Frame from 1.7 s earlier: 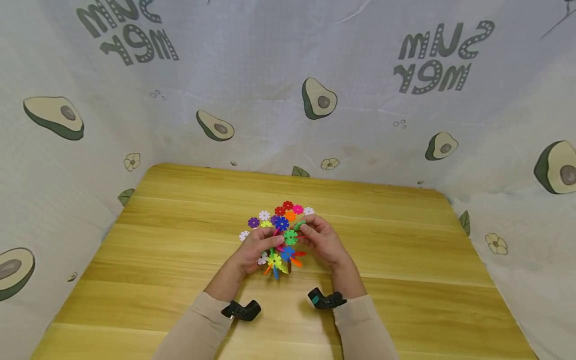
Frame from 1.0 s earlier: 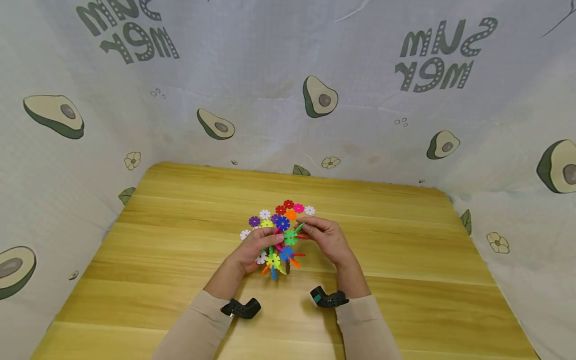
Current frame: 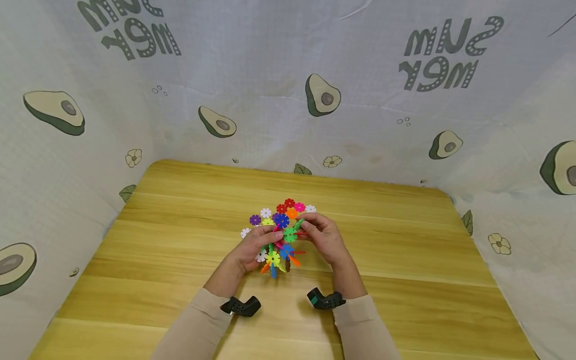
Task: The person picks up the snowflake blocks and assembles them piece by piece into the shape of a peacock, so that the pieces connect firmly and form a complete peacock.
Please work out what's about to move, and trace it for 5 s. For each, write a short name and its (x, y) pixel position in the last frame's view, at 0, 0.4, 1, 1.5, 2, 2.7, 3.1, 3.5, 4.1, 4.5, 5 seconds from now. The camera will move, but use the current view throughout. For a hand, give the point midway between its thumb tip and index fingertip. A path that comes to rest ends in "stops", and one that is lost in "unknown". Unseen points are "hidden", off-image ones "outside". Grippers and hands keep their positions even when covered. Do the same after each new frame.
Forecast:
large multicolored snowflake block assembly: (282, 247) (282, 248) (282, 246) (281, 242) (283, 239) (282, 224) (276, 219) (287, 242) (285, 245) (284, 245) (285, 238)
blue snowflake block: hidden hidden hidden hidden (336, 255) (325, 240) (310, 222) (302, 221) (297, 227) (297, 228) (290, 219)
left hand: (295, 237) (294, 237) (294, 235) (294, 230) (293, 231) (287, 220) (286, 220) (297, 238) (297, 237) (298, 239) (296, 231)
right hand: (308, 224) (308, 225) (307, 225) (306, 225) (327, 226) (338, 241) (325, 223) (317, 222) (311, 228) (311, 230) (318, 225)

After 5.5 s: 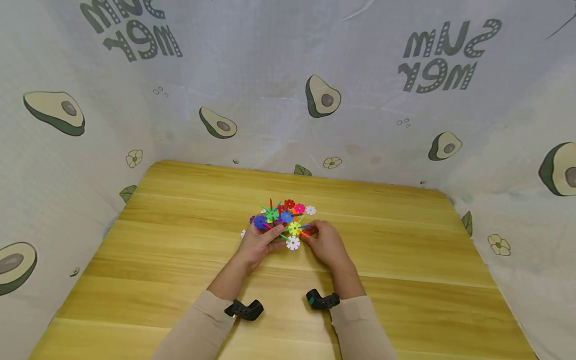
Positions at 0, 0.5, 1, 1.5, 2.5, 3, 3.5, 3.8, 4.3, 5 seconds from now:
large multicolored snowflake block assembly: (281, 222) (265, 208) (266, 208) (260, 205) (262, 208) (266, 209) (266, 210) (267, 210) (267, 210) (282, 233)
blue snowflake block: (275, 207) (259, 194) (260, 194) (247, 191) (250, 193) (258, 192) (260, 192) (259, 193) (262, 193) (292, 214)
red snowflake block: (306, 233) (299, 226) (296, 227) (294, 226) (290, 222) hidden hidden hidden hidden (268, 260)
orange snowflake block: (292, 214) (292, 214) (292, 214) (292, 214) (300, 223) (295, 221) (294, 223) (293, 225) (291, 227) (281, 255)
left hand: (291, 223) (278, 214) (280, 215) (273, 211) (280, 214) (279, 214) (279, 216) (279, 216) (278, 216) (282, 225)
right hand: (314, 234) (308, 229) (302, 229) (303, 225) (310, 225) (309, 222) (307, 225) (305, 226) (302, 228) (317, 220)

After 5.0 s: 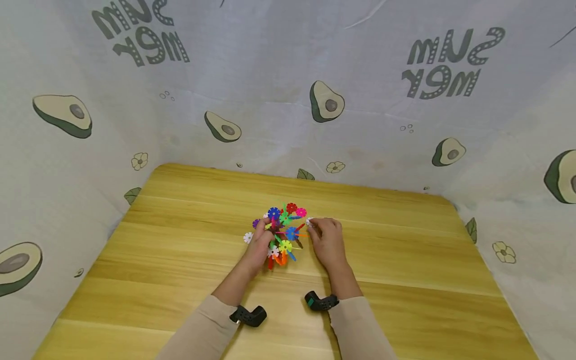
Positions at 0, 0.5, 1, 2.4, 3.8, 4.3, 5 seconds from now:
large multicolored snowflake block assembly: (284, 237) (287, 245) (292, 252) (294, 264) (296, 262) (296, 261) (293, 258)
blue snowflake block: (295, 218) (302, 231) (308, 241) (314, 257) hidden hidden hidden
red snowflake block: (271, 264) hidden hidden (267, 282) hidden hidden (272, 282)
orange snowflake block: (284, 259) (279, 267) (280, 273) (279, 284) stops
white snowflake block: (309, 222) (319, 230) (326, 235) (308, 230) (301, 228) (301, 227) (296, 225)
pink snowflake block: (301, 213) (301, 213) (301, 213) (301, 213) (301, 213) (311, 226) (303, 229)
left hand: (285, 229) (292, 228) (298, 235) (305, 247) (304, 246) (305, 246) (302, 241)
right hand: (320, 225) (325, 228) (331, 233) (321, 229) (313, 225) (320, 227) (317, 228)

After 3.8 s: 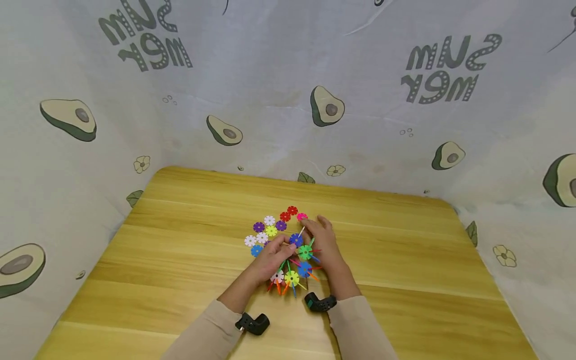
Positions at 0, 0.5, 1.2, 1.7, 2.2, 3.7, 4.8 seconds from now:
large multicolored snowflake block assembly: (296, 265) (296, 264) (294, 261) (295, 261) (295, 261) (295, 220) (329, 227)
white snowflake block: (301, 231) (302, 230) (297, 228) (297, 228) (297, 228) (267, 226) hidden
pink snowflake block: (302, 217) (312, 229) (304, 232) (303, 233) (302, 234) hidden hidden
left hand: (305, 249) (305, 249) (302, 244) (302, 245) (302, 246) (292, 229) (273, 244)
right hand: (313, 228) (321, 230) (318, 231) (318, 232) (316, 233) (328, 220) (297, 235)

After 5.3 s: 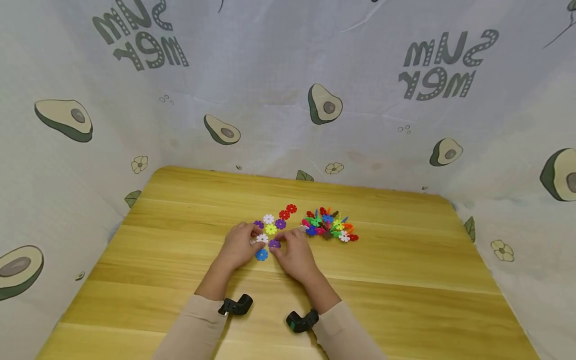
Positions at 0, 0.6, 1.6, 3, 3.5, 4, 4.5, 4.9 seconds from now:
white snowflake block: (262, 239) (268, 231) (263, 222) (269, 228) (270, 229) (272, 230) (266, 225) (261, 221)
purple snowflake block: (275, 244) (281, 233) (267, 215) (269, 218) (270, 219) (273, 220) (264, 216) (254, 214)
light blue snowflake block: (262, 255) (262, 255) (262, 255) (278, 230) (279, 232) (279, 234) (275, 224) (268, 214)
yellow snowflake block: (270, 229) (270, 229) (270, 229) (270, 229) (270, 229) (270, 229) (270, 229) (279, 241)
left hand: (273, 240) (275, 228) (270, 219) (275, 227) (276, 229) (277, 230) (272, 225) (266, 218)
right hand: (283, 245) (288, 235) (276, 243) (286, 234) (288, 234) (287, 235) (286, 231) (283, 240)

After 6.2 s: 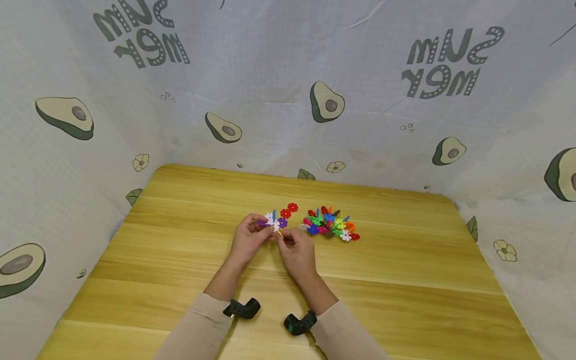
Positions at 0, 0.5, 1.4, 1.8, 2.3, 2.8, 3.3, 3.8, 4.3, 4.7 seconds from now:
white snowflake block: (275, 225) (277, 227) (258, 221) (263, 222) (267, 222) hidden hidden hidden hidden hidden
light blue snowflake block: (275, 215) (278, 217) (254, 213) (258, 215) (262, 218) (266, 222) (269, 225) (270, 227) (273, 229) (271, 242)
yellow snowflake block: (280, 234) (282, 235) (276, 227) stops
purple snowflake block: (283, 223) (283, 223) (282, 235) (283, 234) (283, 228) stops
left hand: (281, 226) (284, 230) (268, 218) (273, 220) (278, 221) (282, 223) (286, 225) (288, 227) (291, 229) (285, 222)

